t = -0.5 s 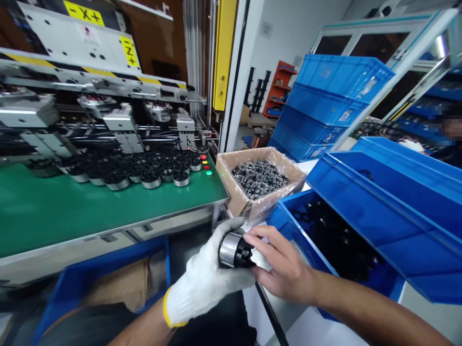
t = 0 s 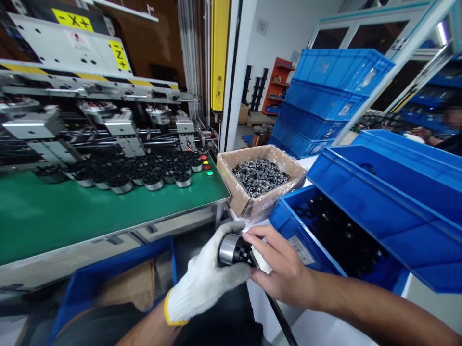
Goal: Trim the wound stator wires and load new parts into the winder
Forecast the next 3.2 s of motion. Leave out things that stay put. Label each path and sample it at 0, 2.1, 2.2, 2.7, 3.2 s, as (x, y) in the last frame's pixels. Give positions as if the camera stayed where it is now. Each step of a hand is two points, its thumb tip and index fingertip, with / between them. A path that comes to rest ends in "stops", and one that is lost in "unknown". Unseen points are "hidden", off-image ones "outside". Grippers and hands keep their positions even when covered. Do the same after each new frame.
steel stator core with black insulation: (230, 249) hidden (245, 229) (243, 262) (250, 250)
black plastic insulator cap: (245, 252) hidden (251, 221) (245, 249) (250, 237)
right hand: (252, 260)/(241, 237) (270, 242)/(266, 218) (265, 241)/(263, 212) (255, 261)/(248, 246) (261, 253)/(256, 242)

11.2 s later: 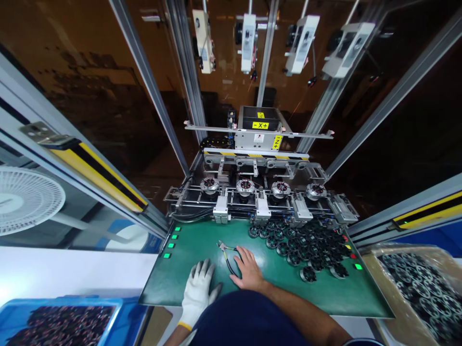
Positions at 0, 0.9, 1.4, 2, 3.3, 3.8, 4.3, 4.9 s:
wire cutters with black and yellow handles: (225, 251) (225, 251) (225, 251) (225, 251) (225, 251) (226, 252) (234, 242) (216, 180)
right hand: (231, 278)/(232, 258) (232, 278)/(232, 258) (232, 277)/(233, 259) (231, 277)/(232, 258) (233, 276)/(233, 258) (234, 275)/(232, 254) (233, 249)/(230, 243) (212, 174)/(211, 177)

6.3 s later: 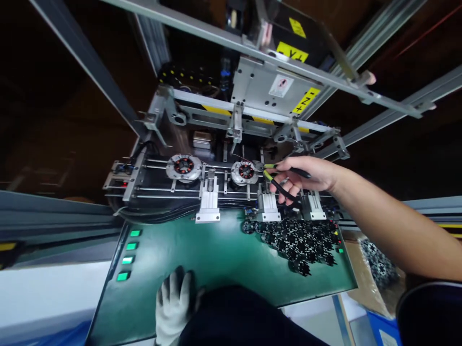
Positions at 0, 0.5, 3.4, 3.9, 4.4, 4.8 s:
wire cutters with black and yellow handles: (270, 172) (261, 170) (356, 175) (356, 174) (321, 273) (249, 263)
right hand: (274, 173)/(271, 176) (261, 166)/(261, 170) (354, 173)/(352, 180) (350, 173)/(350, 179) (326, 282)/(307, 265) (253, 279)/(250, 262)

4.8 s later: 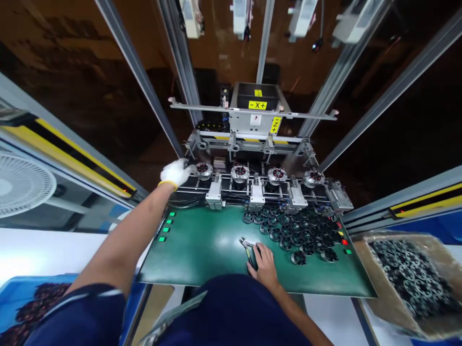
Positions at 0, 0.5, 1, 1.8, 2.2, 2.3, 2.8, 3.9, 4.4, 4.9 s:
copper-wound stator: (203, 168) (203, 168) (203, 168) (203, 168) (203, 168) (203, 168) (203, 168) (204, 170) (205, 169) (200, 240)
copper-wound stator: (240, 171) (240, 171) (240, 171) (240, 171) (240, 171) (240, 171) (240, 171) (240, 173) (239, 168) (223, 249)
left hand: (194, 170)/(187, 169) (205, 164)/(201, 163) (241, 170)/(236, 170) (278, 171)/(273, 170) (295, 173)/(290, 170) (312, 176)/(305, 173) (325, 177)/(318, 174) (209, 172)/(204, 171) (210, 172)/(206, 171) (198, 250)/(195, 247)
right hand: (251, 263)/(250, 248) (252, 259)/(251, 246) (250, 260)/(250, 246) (243, 261)/(248, 244) (240, 262)/(246, 245) (239, 262)/(246, 244) (237, 261)/(244, 245) (240, 180)/(242, 175) (240, 174)/(240, 173) (222, 255)/(222, 253)

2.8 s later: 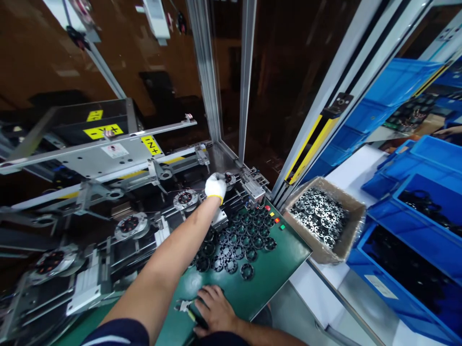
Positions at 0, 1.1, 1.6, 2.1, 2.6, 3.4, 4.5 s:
copper-wound stator: (51, 261) (59, 266) (64, 261) outside outside stops
copper-wound stator: (130, 225) (142, 224) (128, 225) outside (139, 345) stops
copper-wound stator: (186, 198) (186, 198) (186, 198) (186, 198) (186, 198) (188, 198) outside
copper-wound stator: (228, 179) (228, 179) (228, 179) (228, 179) (228, 179) (225, 180) outside
left hand: (233, 179)/(228, 177) (72, 263)/(63, 265) (76, 261)/(69, 261) outside (122, 298)/(113, 275) (196, 205)/(189, 203) outside
right hand: (191, 337)/(193, 304) (146, 234)/(147, 225) (133, 232)/(133, 230) outside (196, 265)/(187, 257) (235, 187)/(228, 185) outside

